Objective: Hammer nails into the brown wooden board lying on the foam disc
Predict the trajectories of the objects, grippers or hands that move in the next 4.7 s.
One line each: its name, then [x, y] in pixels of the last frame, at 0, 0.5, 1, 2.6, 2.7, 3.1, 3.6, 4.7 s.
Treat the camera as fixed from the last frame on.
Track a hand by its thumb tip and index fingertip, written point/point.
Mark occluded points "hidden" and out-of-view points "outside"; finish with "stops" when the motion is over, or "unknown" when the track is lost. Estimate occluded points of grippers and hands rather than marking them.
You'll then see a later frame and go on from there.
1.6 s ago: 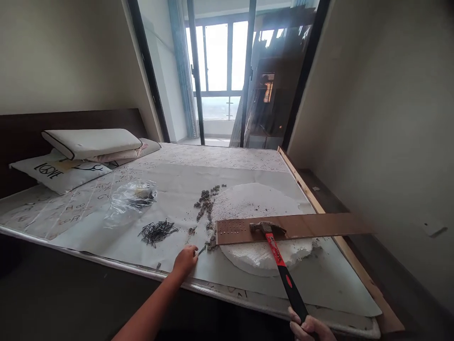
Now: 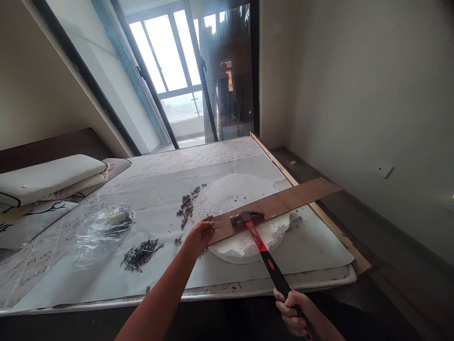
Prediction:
red and black claw hammer: [264, 253] [264, 252] [264, 252] [253, 242] [251, 244] [259, 248] [267, 250] [270, 247]
small metal nail: [211, 222] [218, 224] [221, 225] [218, 233] [218, 233] hidden hidden hidden
small metal nail: [189, 264] [189, 264] [189, 264] [189, 264] [189, 264] [189, 265] [189, 266] [222, 222]
left hand: [210, 224]/[209, 219] [221, 224]/[222, 227] [222, 226]/[222, 229] [212, 232]/[216, 231] [210, 231]/[213, 230] [195, 227]/[199, 225] [186, 270]/[189, 272] [223, 223]/[225, 225]
right hand: [288, 305]/[285, 301] [289, 306]/[285, 300] [289, 307]/[285, 302] [284, 305]/[283, 301] [284, 305]/[283, 301] [289, 304]/[290, 300] [298, 303]/[295, 300] [295, 297]/[294, 295]

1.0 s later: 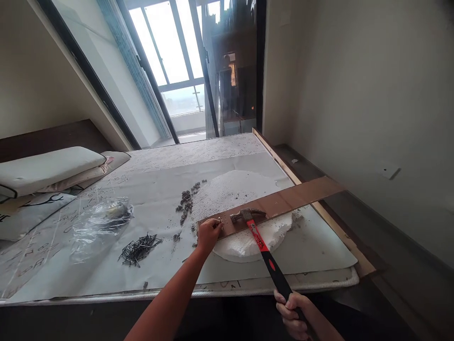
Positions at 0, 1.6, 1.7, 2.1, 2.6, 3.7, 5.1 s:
red and black claw hammer: [265, 251] [254, 241] [253, 243] [260, 247] [269, 249] [271, 246] [252, 244]
small metal nail: [186, 260] [186, 260] [186, 260] [187, 261] [187, 263] [222, 220] [223, 224]
left hand: [221, 223]/[222, 226] [211, 229]/[215, 228] [209, 228]/[213, 227] [194, 224]/[198, 222] [184, 266]/[187, 268] [223, 220]/[225, 223] [223, 226]/[225, 229]
right hand: [289, 308]/[285, 302] [286, 307]/[285, 304] [286, 307]/[285, 304] [290, 306]/[291, 302] [299, 305]/[296, 302] [296, 298]/[294, 296] [290, 303]/[289, 306]

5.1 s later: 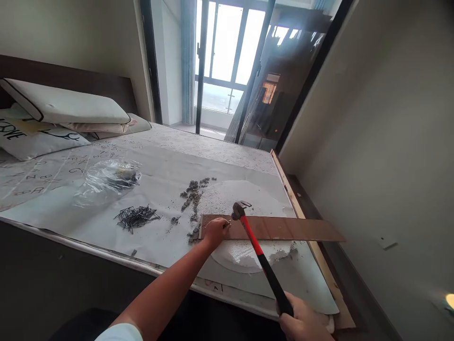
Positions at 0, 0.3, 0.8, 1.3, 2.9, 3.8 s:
red and black claw hammer: [259, 253] [266, 250] hidden hidden [270, 237] [264, 232]
left hand: [229, 226]/[230, 230] [229, 227]/[229, 230] [228, 228]/[228, 232] [221, 223]/[225, 223] [201, 240]/[201, 226] [197, 252]/[200, 231]

